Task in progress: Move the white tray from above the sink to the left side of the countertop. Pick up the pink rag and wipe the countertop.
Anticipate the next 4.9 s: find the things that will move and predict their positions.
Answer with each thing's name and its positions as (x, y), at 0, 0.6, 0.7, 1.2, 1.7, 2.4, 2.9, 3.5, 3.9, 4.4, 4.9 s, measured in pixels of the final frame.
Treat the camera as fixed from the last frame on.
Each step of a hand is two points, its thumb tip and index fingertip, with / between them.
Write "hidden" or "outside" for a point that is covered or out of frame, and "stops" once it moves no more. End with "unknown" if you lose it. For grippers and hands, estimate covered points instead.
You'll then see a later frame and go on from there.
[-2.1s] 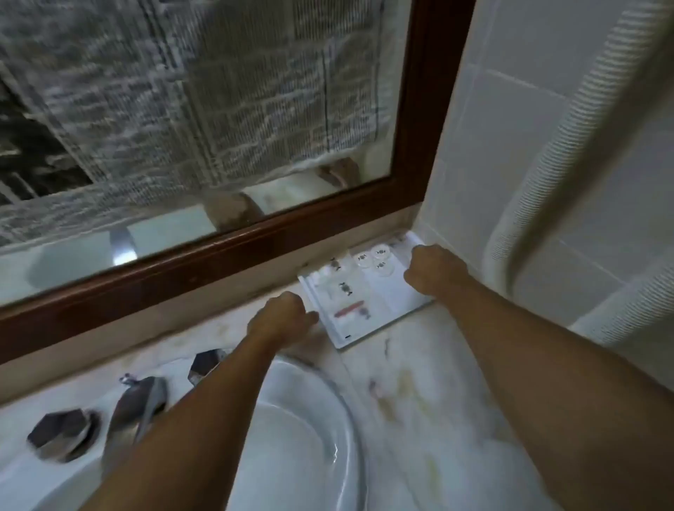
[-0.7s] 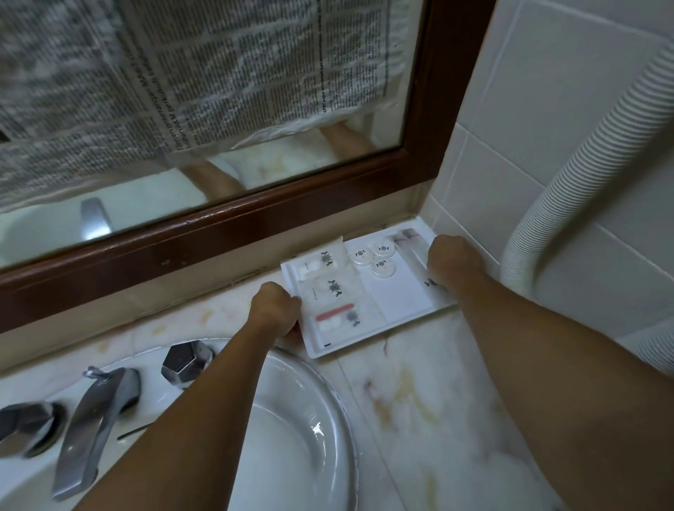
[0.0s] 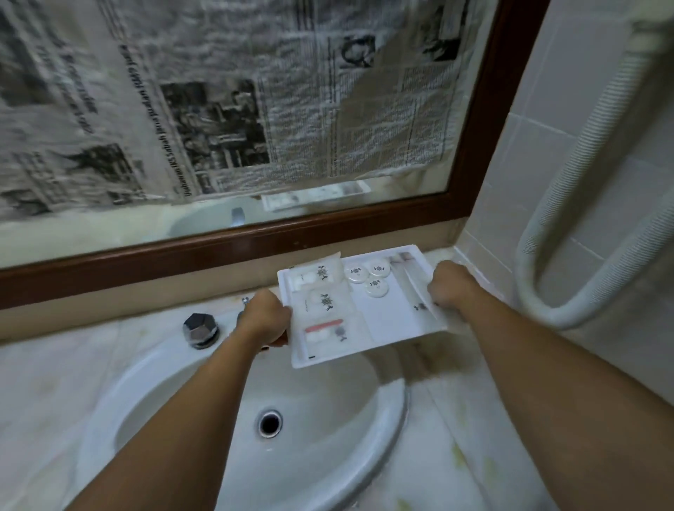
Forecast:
white tray with toiletries: (361, 302) (28, 463) outside outside outside outside outside outside outside outside outside
left hand: (282, 307)/(284, 318) outside outside outside outside outside outside outside outside outside outside
right hand: (437, 284)/(438, 286) (166, 384)/(157, 401) (111, 401)/(110, 411) outside outside outside outside outside outside outside outside

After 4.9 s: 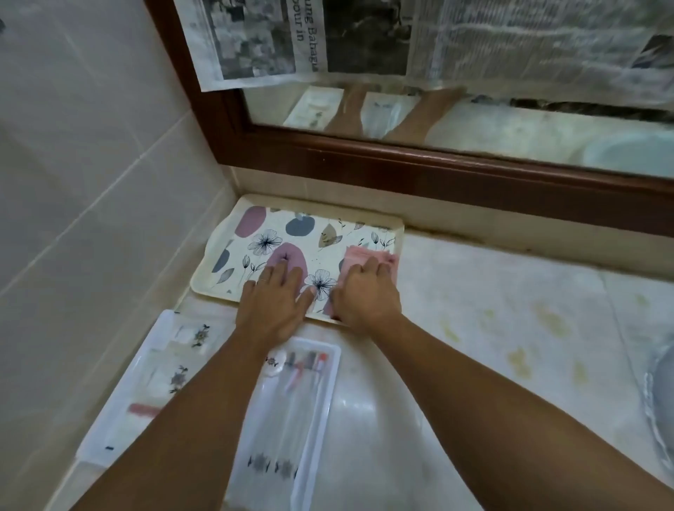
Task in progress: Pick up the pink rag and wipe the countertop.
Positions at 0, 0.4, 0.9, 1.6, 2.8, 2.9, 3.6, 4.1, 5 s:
pink rag: (368, 269) (368, 267) (436, 273) (537, 301) (444, 265) (445, 301) (586, 305) (609, 302) (525, 355)
left hand: (311, 287)/(297, 274) (312, 289)/(299, 272) (364, 291)/(349, 269) (429, 300)/(402, 264) (428, 297)/(401, 265) (428, 297)/(402, 264) (433, 306)/(399, 269) (490, 319)/(463, 284) (439, 347)/(410, 300)
right hand: (338, 288)/(362, 273) (354, 291)/(350, 284) (464, 270)/(445, 267) (533, 318)/(529, 299) (439, 283)/(432, 260) (452, 331)/(436, 303) (582, 327)/(571, 306) (599, 317)/(599, 295) (536, 385)/(516, 346)

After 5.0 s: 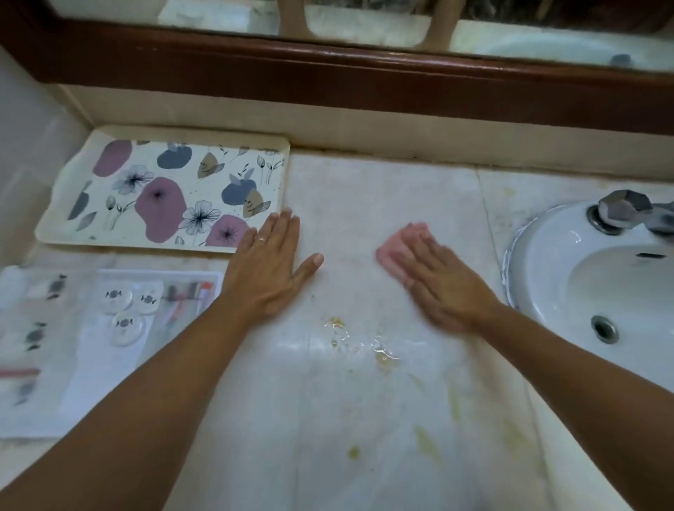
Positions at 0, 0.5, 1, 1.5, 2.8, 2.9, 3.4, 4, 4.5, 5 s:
pink rag: (404, 251) (384, 264) (343, 290) (354, 302) (446, 442) (461, 392) (498, 381) (413, 340) (383, 337) (435, 411)
left hand: (317, 253)/(294, 216) (311, 246)/(296, 216) (246, 333)/(233, 281) (245, 335)/(232, 284) (305, 429)/(285, 379) (305, 431)/(286, 379) (306, 428)/(286, 381) (348, 387)/(315, 337) (341, 384)/(315, 338) (342, 385)/(315, 340)
right hand: (411, 274)/(396, 244) (388, 292)/(373, 261) (348, 321)/(338, 284) (354, 330)/(343, 293) (467, 483)/(436, 443) (466, 424)/(441, 375) (499, 414)/(474, 364) (414, 379)/(400, 339) (392, 376)/(378, 338) (453, 456)/(426, 410)

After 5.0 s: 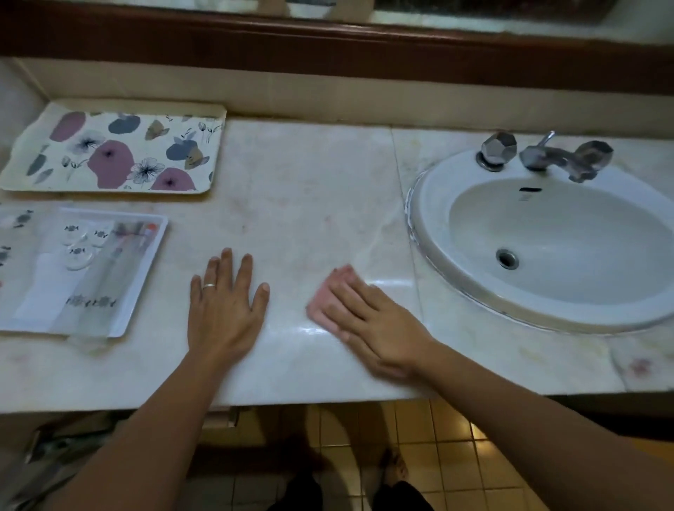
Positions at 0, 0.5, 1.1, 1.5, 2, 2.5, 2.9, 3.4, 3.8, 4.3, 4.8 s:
pink rag: (335, 298) (444, 351) (511, 341) (525, 352) (562, 358) (593, 353) (659, 350) outside outside outside outside
left hand: (261, 285)/(242, 257) (357, 329)/(325, 299) (406, 344)/(368, 307) (404, 345)/(369, 309) (483, 362)/(447, 323) (508, 369)/(464, 330) (567, 371)/(523, 326) (633, 337)/(592, 294) (666, 337)/(615, 290) outside outside
right hand: (349, 330)/(329, 298) (469, 385)/(439, 351) (527, 371)/(505, 332) (539, 386)/(518, 345) (576, 393)/(556, 353) (600, 384)/(582, 350) (662, 372)/(644, 342) (673, 357)/(666, 330) outside outside outside

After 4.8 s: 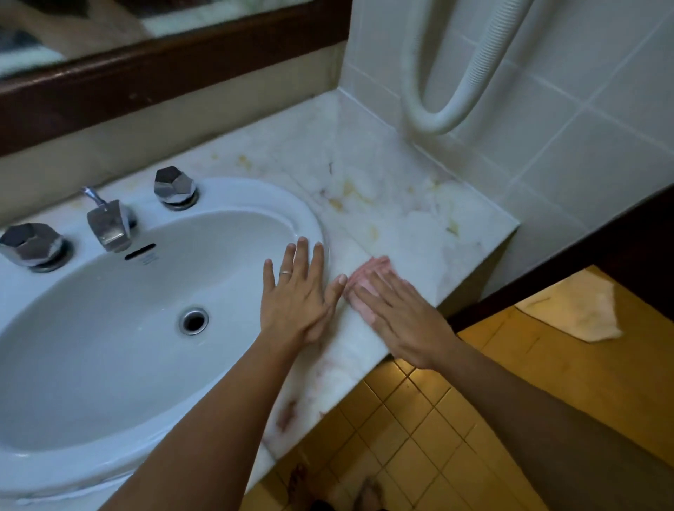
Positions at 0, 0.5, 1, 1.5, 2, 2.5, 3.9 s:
pink rag: (370, 283) (413, 247) (441, 213) (420, 204) (395, 194) (395, 170) (352, 126)
left hand: (339, 277)/(316, 241) (349, 242)/(318, 217) (358, 237)/(317, 212) (346, 217)/(308, 196) (326, 191)/(295, 173) (310, 177)/(281, 165) (281, 158)/(255, 146)
right hand: (375, 315)/(357, 285) (427, 276)/(409, 250) (448, 236)/(432, 215) (434, 224)/(414, 206) (410, 217)/(392, 200) (403, 191)/(385, 172) (344, 139)/(341, 130)

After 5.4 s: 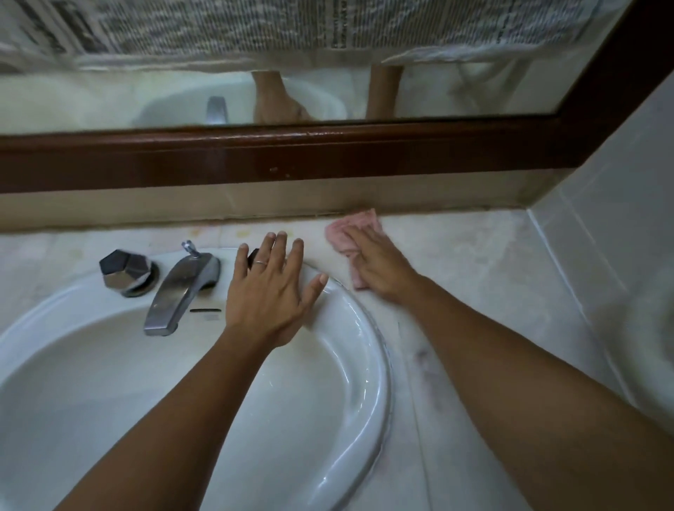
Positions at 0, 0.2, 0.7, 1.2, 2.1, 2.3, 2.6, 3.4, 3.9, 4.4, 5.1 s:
pink rag: (354, 236) (355, 261) (275, 237) (248, 236) (198, 235) (179, 238) (107, 248) (37, 251) outside outside outside
left hand: (320, 274)/(296, 237) (278, 262)/(255, 227) (222, 257)/(218, 222) (79, 270)/(97, 255) (49, 306)/(62, 277) (47, 306)/(59, 275) (20, 319)/(29, 285) outside outside outside outside
right hand: (360, 254)/(346, 228) (370, 275)/(344, 254) (292, 260)/(282, 247) (286, 242)/(268, 238) (208, 231)/(196, 233) (189, 234)/(183, 243) (117, 246)/(110, 251) (47, 259)/(42, 255) outside outside outside

